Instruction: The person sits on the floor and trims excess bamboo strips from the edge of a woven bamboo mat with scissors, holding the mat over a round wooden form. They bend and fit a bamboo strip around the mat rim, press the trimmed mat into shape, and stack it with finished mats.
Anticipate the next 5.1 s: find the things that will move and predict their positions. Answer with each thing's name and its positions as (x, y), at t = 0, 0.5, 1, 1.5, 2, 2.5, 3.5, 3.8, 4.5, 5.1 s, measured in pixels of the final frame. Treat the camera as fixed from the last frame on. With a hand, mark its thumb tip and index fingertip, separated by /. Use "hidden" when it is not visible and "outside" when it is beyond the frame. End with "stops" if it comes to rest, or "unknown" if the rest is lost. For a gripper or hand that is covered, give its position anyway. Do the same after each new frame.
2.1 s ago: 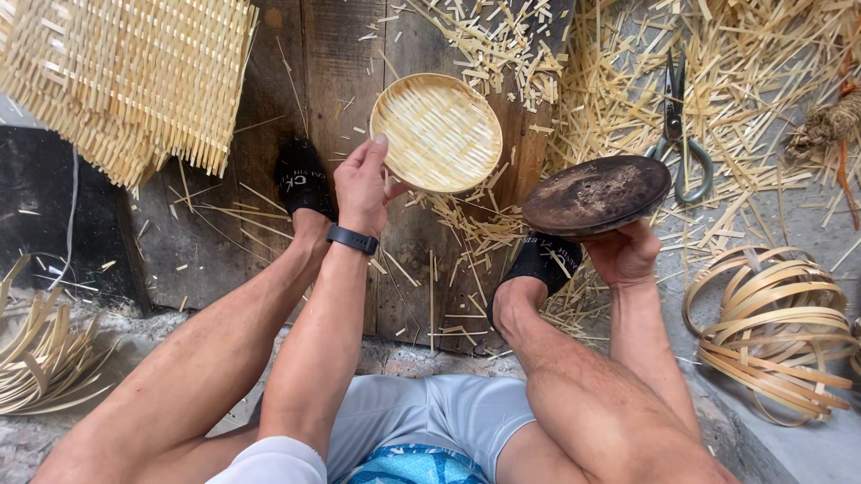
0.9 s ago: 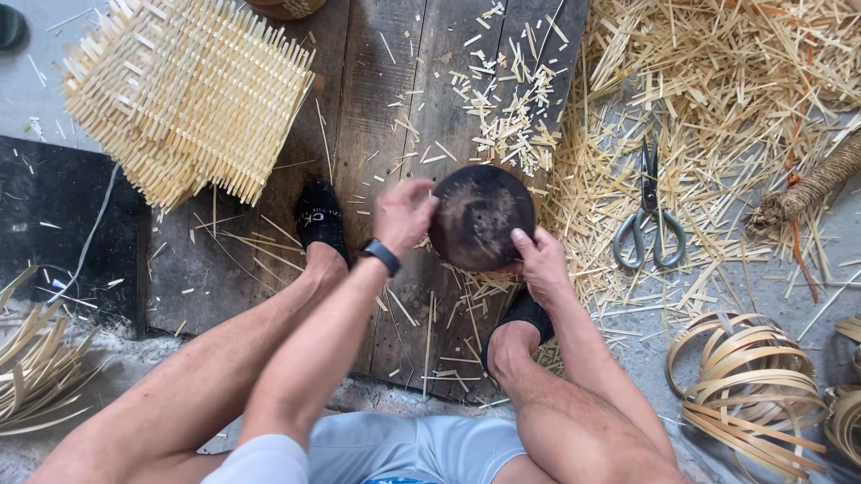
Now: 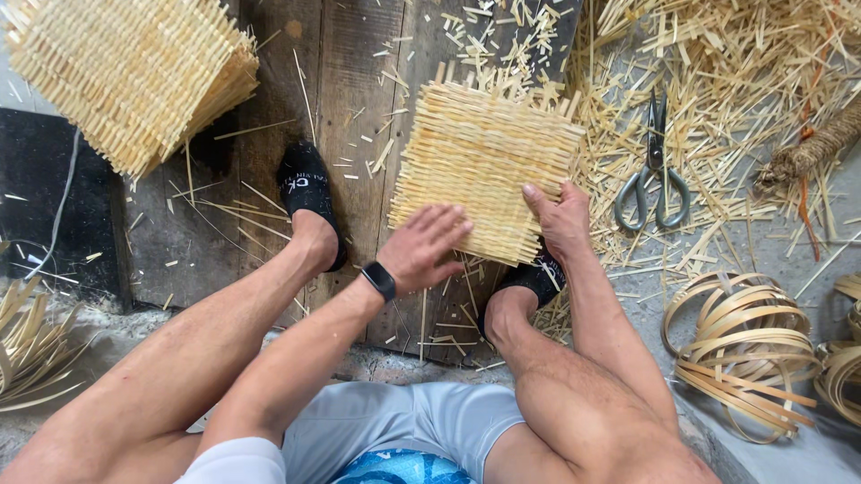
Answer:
dark round wooden form: (458, 197) (445, 226) hidden hidden hidden hidden hidden hidden hidden hidden
woven bamboo mat: (484, 168) (518, 147) (466, 178) (453, 190) (484, 145) stops
woven bamboo mat: hidden (375, 112) (195, 22) stops
thin bamboo hoop: hidden hidden hidden hidden hidden hidden outside (702, 102) (567, 235) (550, 28)
small bundle of bamboo hoops: (740, 354) (740, 354) (740, 354) (740, 354) (766, 361) (767, 348) (802, 314) (774, 288) stops
left hand: (456, 266)/(466, 223) (322, 148)/(314, 142) (390, 173)/(345, 153) (380, 189)/(371, 179) (357, 145)/(319, 127) (305, 125)/(275, 109) (333, 125)/(306, 105) (580, 90)/(566, 135) (553, 8)/(526, 133) outside/(458, 20)
right hand: (523, 187)/(529, 173) (572, 186)/(574, 176) (517, 187)/(522, 183) (524, 203)/(547, 190) (743, 384)/(787, 423) (728, 365)/(768, 411) (815, 213)/(808, 205) (757, 208)/(731, 193) (563, 138)/(562, 120) (729, 17)/(656, 48)

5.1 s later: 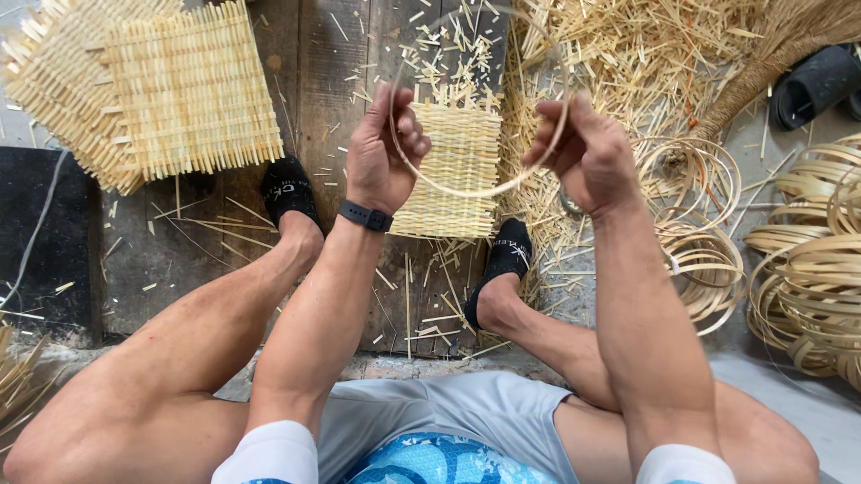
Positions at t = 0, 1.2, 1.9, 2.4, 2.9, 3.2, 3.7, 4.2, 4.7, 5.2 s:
dark round wooden form: hidden hidden hidden hidden hidden hidden hidden (397, 200) (395, 212) (395, 218)
woven bamboo mat: (441, 171) (441, 171) (441, 171) (428, 173) (442, 171) (428, 192) (432, 182) (430, 171) (434, 183) (433, 188)
thin bamboo hoop: (474, 102) (432, 182) (435, 178) (429, 186) (438, 197) (429, 210) (423, 183) (397, 200) (395, 212) (395, 218)
thin bamboo hoop: (689, 186) (689, 186) (689, 186) (689, 186) (689, 186) (689, 186) (689, 186) (689, 186) (689, 186) (691, 240)
small bundle of bamboo hoops: (693, 273) (693, 273) (693, 273) (693, 273) (693, 273) (693, 273) (693, 273) (693, 273) (693, 273) (651, 309)
white tie strip: hidden (646, 259) (646, 259) (646, 259) (646, 259) (646, 259) (646, 259) (646, 259) (646, 259) (707, 306)
left hand: (379, 84)/(408, 98) (384, 175)/(376, 166) (387, 171)/(381, 165) (401, 153)/(392, 147) (438, 149)/(441, 144) (432, 152)/(419, 169) (433, 173)/(422, 140) (388, 253)/(381, 228) (412, 233)/(381, 190) (410, 239)/(382, 197)
right hand: (584, 92)/(546, 112) (481, 173)/(484, 168) (482, 170)/(486, 166) (437, 196)/(455, 151) (406, 252)/(408, 200) (448, 163)/(447, 167) (568, 188)/(574, 189) (556, 224)/(563, 222) (547, 230)/(570, 219) (696, 347)/(695, 348)

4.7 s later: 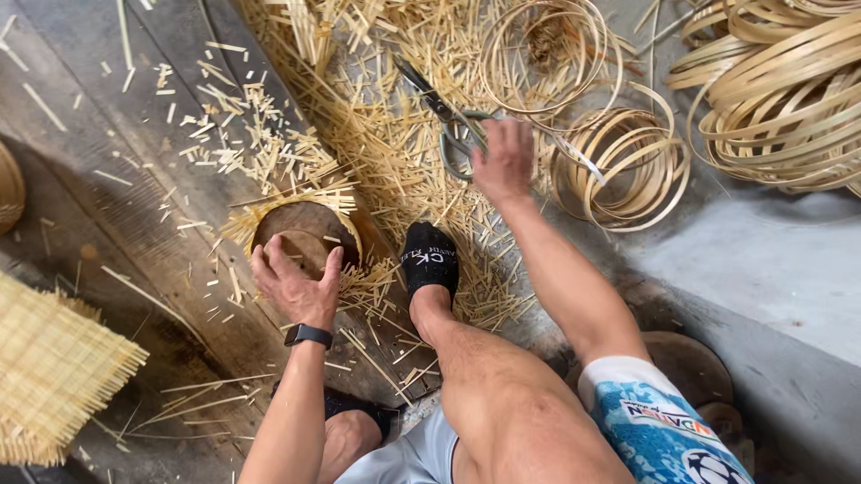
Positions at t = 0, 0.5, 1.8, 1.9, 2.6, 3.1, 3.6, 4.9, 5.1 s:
dark round wooden form: (305, 245) (311, 249) (294, 231) (312, 223) (336, 214) (330, 232) (324, 234) (327, 218) (323, 217)
woven bamboo mat: (293, 208) (298, 211) (292, 185) (322, 187) (365, 207) (362, 238) (295, 208) (309, 184) (310, 185)
thin bamboo hoop: (305, 245) (311, 249) (294, 231) (312, 223) (336, 214) (330, 232) (324, 234) (327, 218) (323, 217)
thin bamboo hoop: (565, 65) (615, 65) (601, 48) stops
large metal scissors: (447, 114) (447, 114) (452, 124) (456, 126) (406, 180) (400, 185) (389, 184) (371, 164) (383, 161)
white tie strip: (579, 156) (662, 147) hidden hidden hidden hidden hidden hidden hidden
left hand: (338, 251)/(274, 235) (343, 256)/(280, 241) (337, 247)/(276, 216) (348, 238)/(290, 195) (368, 235)/(322, 188) (349, 267)/(328, 207) (358, 243)/(285, 204) (363, 238)/(296, 194) (353, 252)/(302, 191)
right hand: (474, 148)/(487, 123) (693, 174)/(693, 176) (475, 168)/(486, 137) (478, 171)/(490, 138) (427, 194)/(447, 168) (428, 181)/(436, 175) (412, 188)/(428, 170) (413, 164)/(423, 145) (411, 159)/(433, 146)

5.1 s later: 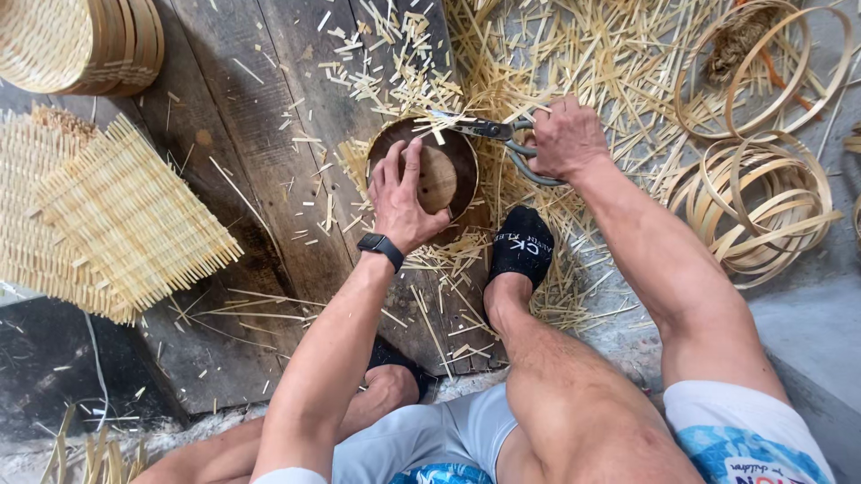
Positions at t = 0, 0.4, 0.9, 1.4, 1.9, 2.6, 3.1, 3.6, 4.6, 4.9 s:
dark round wooden form: (425, 171) (417, 169) (427, 176) (431, 178) (431, 181) (434, 194) (441, 199) (441, 192) (443, 153) (455, 159)
woven bamboo mat: (425, 134) (374, 148) (417, 127) (434, 135) hidden hidden hidden hidden (410, 154) (407, 162)
thin bamboo hoop: (425, 171) (416, 169) (427, 176) (431, 177) (430, 180) (434, 193) (441, 197) (441, 192) (410, 150) (407, 162)
large metal scissors: (500, 132) (507, 131) (486, 131) (491, 132) (496, 138) (574, 94) (569, 86) stops
left hand: (440, 215)/(417, 139) (453, 203)/(404, 131) (426, 221)/(450, 149) (447, 219)/(446, 145) (439, 229)/(452, 154) (413, 135)/(409, 137) (411, 127)/(405, 130) (395, 179)/(388, 180) (413, 167)/(414, 153) (372, 153)/(374, 149)
right hand: (524, 139)/(552, 132) (520, 133)/(550, 122) (525, 138)/(540, 118) (533, 135)/(550, 128) (530, 153)/(553, 141) (534, 150)/(556, 125) (481, 179)/(492, 169) (491, 184)/(493, 187) (442, 177)/(467, 138) (481, 165)/(464, 153)

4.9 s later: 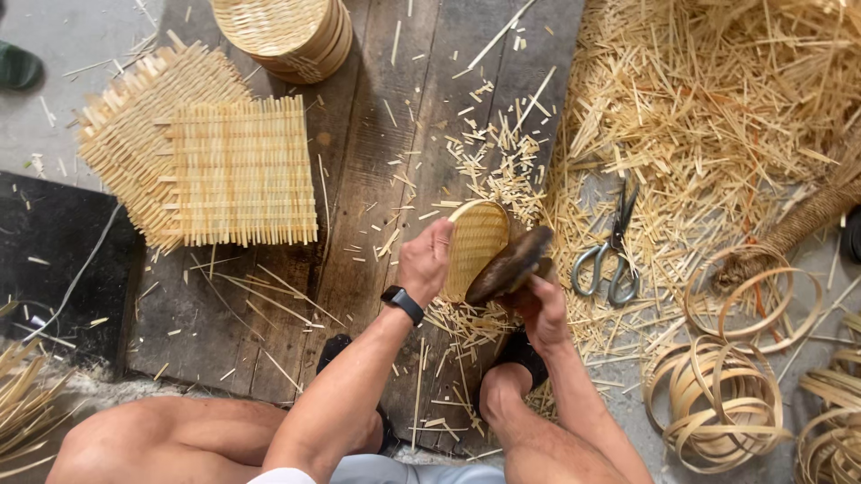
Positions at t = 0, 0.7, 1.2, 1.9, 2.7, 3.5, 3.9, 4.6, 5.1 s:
dark round wooden form: (511, 265) (562, 308) (511, 286) (470, 259) hidden hidden hidden hidden hidden
woven bamboo mat: (475, 249) (475, 243) (276, 21) stops
woven bamboo mat: (242, 171) (242, 171) (242, 171) (332, 164) (467, 274) (479, 270) stops
thin bamboo hoop: (475, 249) (475, 243) (276, 21) stops
thin bamboo hoop: (736, 296) (736, 296) (736, 296) (736, 296) (736, 296) (744, 301) (698, 396) outside (472, 282)
left hand: (446, 228)/(441, 224) (435, 244)/(440, 248) (496, 256)/(486, 251) (361, 229)/(370, 189) (410, 268)/(407, 261) (304, 232)/(291, 217) (533, 286)/(558, 264) (425, 243)/(432, 316) (366, 183)/(396, 209)
right hand: (534, 280)/(517, 263) (594, 329)/(583, 300) (564, 286)/(529, 275) (536, 274)/(525, 266) (517, 297)/(526, 288) (676, 302)/(674, 306) (527, 378)/(551, 365) (451, 342)/(462, 337) (610, 240)/(564, 247)

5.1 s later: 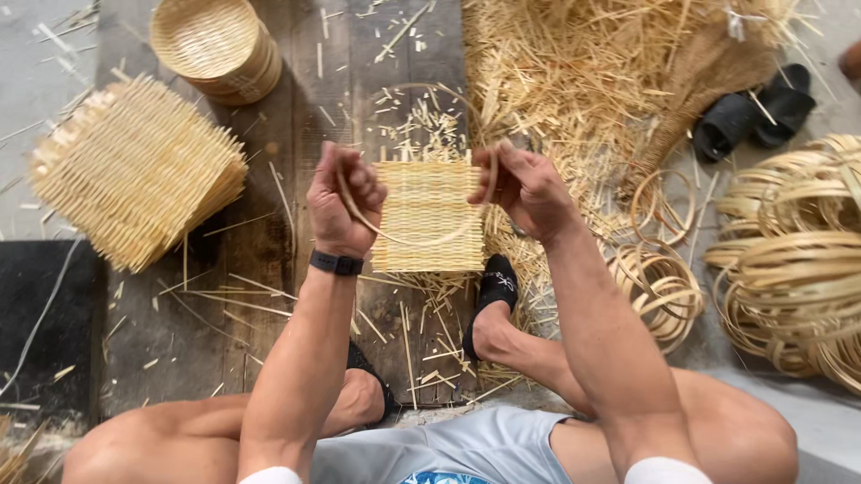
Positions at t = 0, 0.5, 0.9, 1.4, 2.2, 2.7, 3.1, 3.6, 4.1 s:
woven bamboo mat: (426, 215) (426, 215) (426, 215) (426, 215) (426, 215) (431, 204) (431, 205) (429, 221) (436, 195)
thin bamboo hoop: (417, 164) (429, 225) (427, 211) (424, 221) (426, 220) (427, 210) (424, 206) (429, 216) (426, 223)
left hand: (318, 142)/(347, 158) (386, 161)/(387, 186) (379, 206)/(376, 201) (377, 223)/(370, 214) (383, 229)/(378, 226) (432, 193)/(431, 184) (430, 190)/(427, 191) (432, 191)/(421, 178) (402, 260)/(410, 253)
right hand: (511, 137)/(482, 156) (477, 169)/(478, 200) (470, 210)/(474, 208) (466, 220)/(469, 213) (470, 221)/(472, 215) (412, 285)/(412, 233) (422, 242)/(427, 202) (468, 172)/(455, 180) (546, 248)/(547, 249)

